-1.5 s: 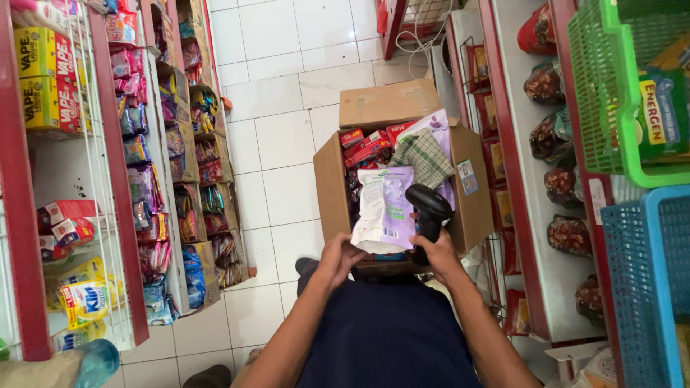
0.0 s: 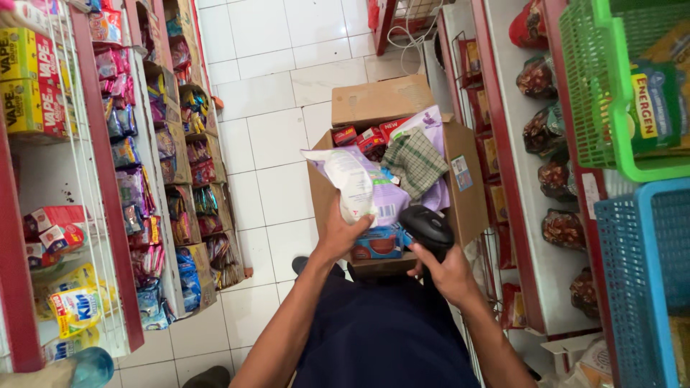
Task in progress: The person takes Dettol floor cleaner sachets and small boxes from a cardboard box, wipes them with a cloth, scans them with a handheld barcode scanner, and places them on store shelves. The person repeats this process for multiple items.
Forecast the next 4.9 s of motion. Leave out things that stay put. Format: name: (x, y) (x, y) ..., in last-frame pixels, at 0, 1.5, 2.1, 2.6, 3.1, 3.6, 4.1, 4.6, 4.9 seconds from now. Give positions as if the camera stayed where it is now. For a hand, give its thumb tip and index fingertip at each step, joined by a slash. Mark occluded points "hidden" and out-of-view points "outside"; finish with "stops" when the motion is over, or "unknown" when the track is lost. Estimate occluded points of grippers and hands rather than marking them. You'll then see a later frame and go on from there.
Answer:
purple and white Dettol pouch: (361, 188) (363, 212) (351, 222) (340, 230) (339, 228) (340, 229) (341, 219) (290, 183) (321, 206)
green checkered cloth: (415, 162) (408, 162) (361, 191) (337, 194) (334, 217) (329, 191) (359, 200) (309, 234) (352, 176)
black handheld barcode scanner: (427, 233) (380, 185) (380, 185) (380, 185) (380, 185) (380, 185) (380, 185) (380, 185) hidden
left hand: (371, 216)/(359, 189) (364, 243)/(350, 211) (351, 252)/(334, 221) (344, 261)/(324, 227) (340, 242)/(329, 222) (330, 234)/(330, 225) (329, 230)/(341, 236) (270, 206)/(292, 196) (285, 219)/(311, 205)
right hand: (416, 246)/(413, 238) (413, 183)/(425, 172) (365, 224)/(362, 218) (342, 212)/(343, 185) (352, 238)/(329, 222) (338, 214)/(325, 191) (369, 216)/(360, 190) (341, 260)/(311, 242) (352, 188)/(348, 173)

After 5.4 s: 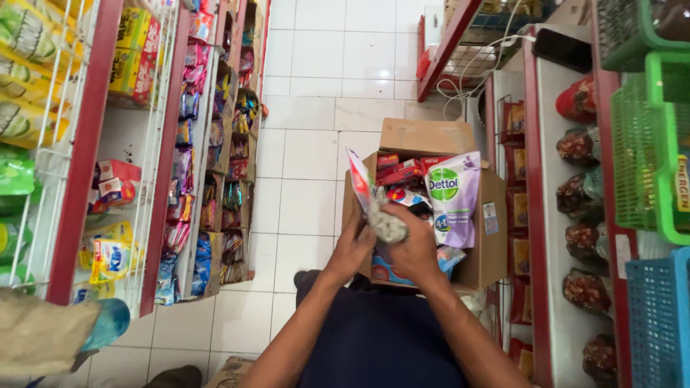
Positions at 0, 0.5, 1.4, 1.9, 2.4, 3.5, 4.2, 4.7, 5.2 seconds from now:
purple and white Dettol pouch: (363, 194) (370, 230) (349, 207) (359, 214) (284, 230) outside outside outside outside
green checkered cloth: (386, 222) (410, 205) (383, 217) (419, 220) (421, 226) stops
left hand: (377, 228)/(367, 199) (338, 223)/(369, 212) (301, 199)/(347, 184) (313, 202)/(354, 193) (270, 227)/(269, 213) outside outside outside outside
right hand: (383, 230)/(384, 206) (406, 207)/(417, 183) (394, 243)/(392, 210) (413, 236)/(424, 211) (326, 239)/(322, 206) outside outside outside outside

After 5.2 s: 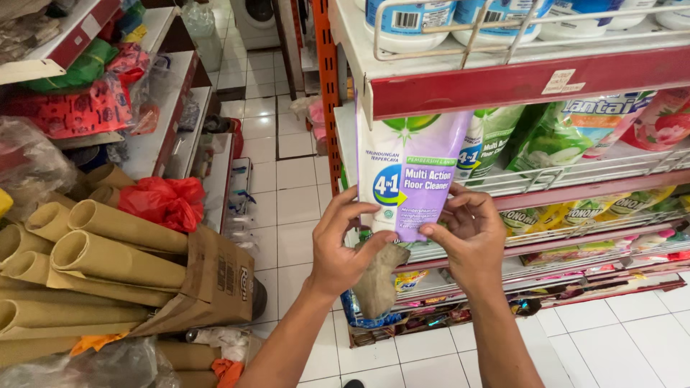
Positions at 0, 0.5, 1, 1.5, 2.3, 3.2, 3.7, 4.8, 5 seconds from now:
purple and white Dettol pouch: (413, 156) (415, 154) (414, 149) (410, 145) (405, 147) (403, 146) (415, 145) hidden hidden
left hand: (395, 235)/(376, 207) (399, 221)/(378, 194) (389, 197)/(380, 177) (389, 181)/(379, 167) (383, 196)/(374, 184) (387, 206)/(375, 179) (509, 318)/(508, 316) outside outside
right hand: (423, 226)/(452, 201) (425, 222)/(447, 195) (422, 200)/(439, 191) (417, 187)/(431, 179) (421, 194)/(424, 185) (411, 189)/(425, 176) (565, 330)/(542, 328) outside outside

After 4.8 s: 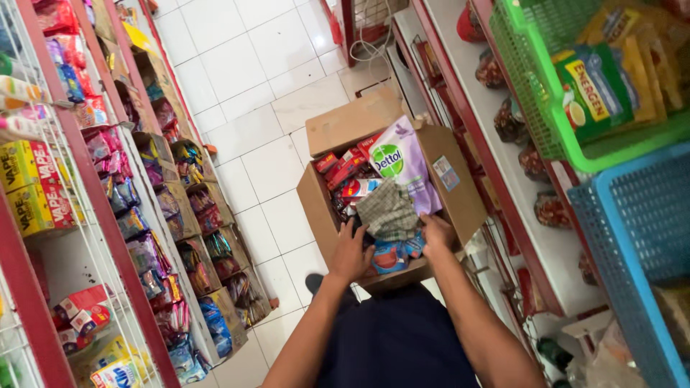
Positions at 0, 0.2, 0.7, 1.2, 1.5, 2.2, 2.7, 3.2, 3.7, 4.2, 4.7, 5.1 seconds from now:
purple and white Dettol pouch: (402, 167) (403, 170) (397, 201) (371, 204) (354, 203) (349, 223) (322, 222) (320, 230) (329, 232) (325, 232) (331, 230) (322, 217)
green checkered cloth: (387, 211) (387, 211) (387, 211) (387, 211) (387, 211) (387, 211) (387, 211) (376, 218) (374, 213) (377, 225) (336, 212) (313, 218)
left hand: (374, 247)/(367, 223) (378, 241)/(368, 219) (368, 205)/(393, 212) (373, 217)/(375, 205) (360, 225)/(357, 207) (342, 218)/(336, 206) (326, 232)/(328, 216) (314, 250)/(318, 225) (322, 249)/(327, 222) (312, 250)/(325, 224) (313, 262)/(321, 200) (306, 253)/(318, 200)
right hand: (420, 212)/(422, 213) (421, 215)/(424, 217) (410, 231)/(417, 233) (409, 260)/(415, 262) (398, 249)/(410, 244) (355, 245)/(365, 219) (315, 263)/(321, 243) (381, 236)/(397, 217) (368, 229)/(377, 214) (389, 219)/(390, 217) (319, 242)/(323, 196) (296, 260)/(292, 217)

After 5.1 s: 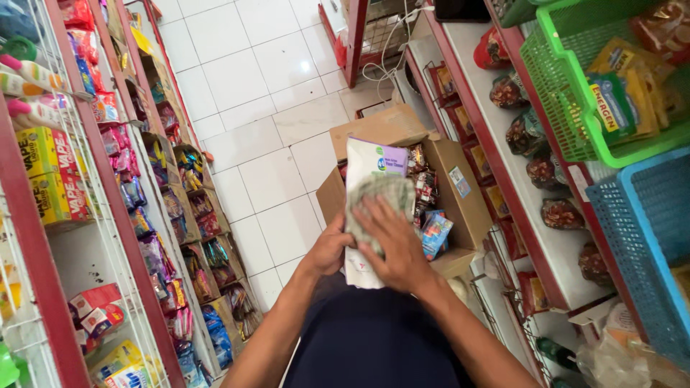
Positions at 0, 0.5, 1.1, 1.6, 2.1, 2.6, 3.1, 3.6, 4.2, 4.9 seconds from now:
purple and white Dettol pouch: (374, 210) (383, 206) (396, 215) (378, 191) (393, 192) (386, 185) (387, 211) (379, 198) (357, 205) (371, 211)
green checkered cloth: (383, 205) (394, 171) (418, 163) (402, 216) (429, 224) (398, 218) (400, 165) (409, 181) (436, 201) (437, 191)
left hand: (357, 243)/(363, 196) (364, 243)/(367, 180) (376, 250)/(381, 182) (364, 229)/(358, 163) (374, 202)/(372, 172) (379, 205)/(383, 184) (369, 210)/(397, 209) (352, 193)/(383, 192) (344, 203)/(365, 199) (350, 221)/(351, 220)
right hand: (360, 245)/(359, 205) (372, 192)/(378, 157) (410, 180)/(420, 148) (397, 239)/(403, 201) (417, 221)/(423, 204) (394, 239)/(400, 209) (380, 193)/(386, 157) (400, 208)/(409, 170) (416, 227)/(433, 203) (384, 236)/(380, 207)

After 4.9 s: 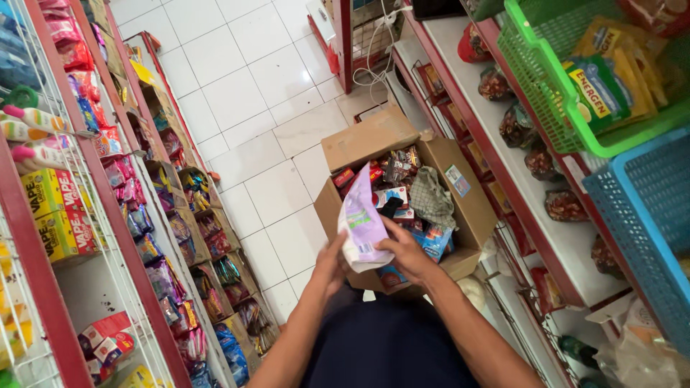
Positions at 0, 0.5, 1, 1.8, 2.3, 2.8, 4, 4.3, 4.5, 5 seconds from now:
purple and white Dettol pouch: (363, 221) (371, 221) (334, 216) (330, 202) (328, 178) (336, 177) (318, 235) (267, 245) (233, 242) outside
black handheld barcode scanner: (390, 207) (389, 209) (388, 211) (447, 200) (416, 228) (418, 242) hidden hidden hidden hidden
left hand: (343, 233)/(347, 231) (349, 231)/(366, 223) (345, 237)/(328, 216) (337, 221)/(324, 199) (342, 211)/(323, 181) (349, 212)/(332, 182) (343, 257)/(311, 237) (296, 287)/(263, 265) (229, 353)/(174, 353) outside
right hand: (377, 246)/(372, 216) (408, 255)/(392, 220) (391, 209)/(390, 195) (441, 237)/(448, 214) (415, 255)/(415, 241) (412, 260)/(413, 252) (361, 267)/(355, 234) (318, 289)/(298, 242) (296, 283)/(269, 248) outside

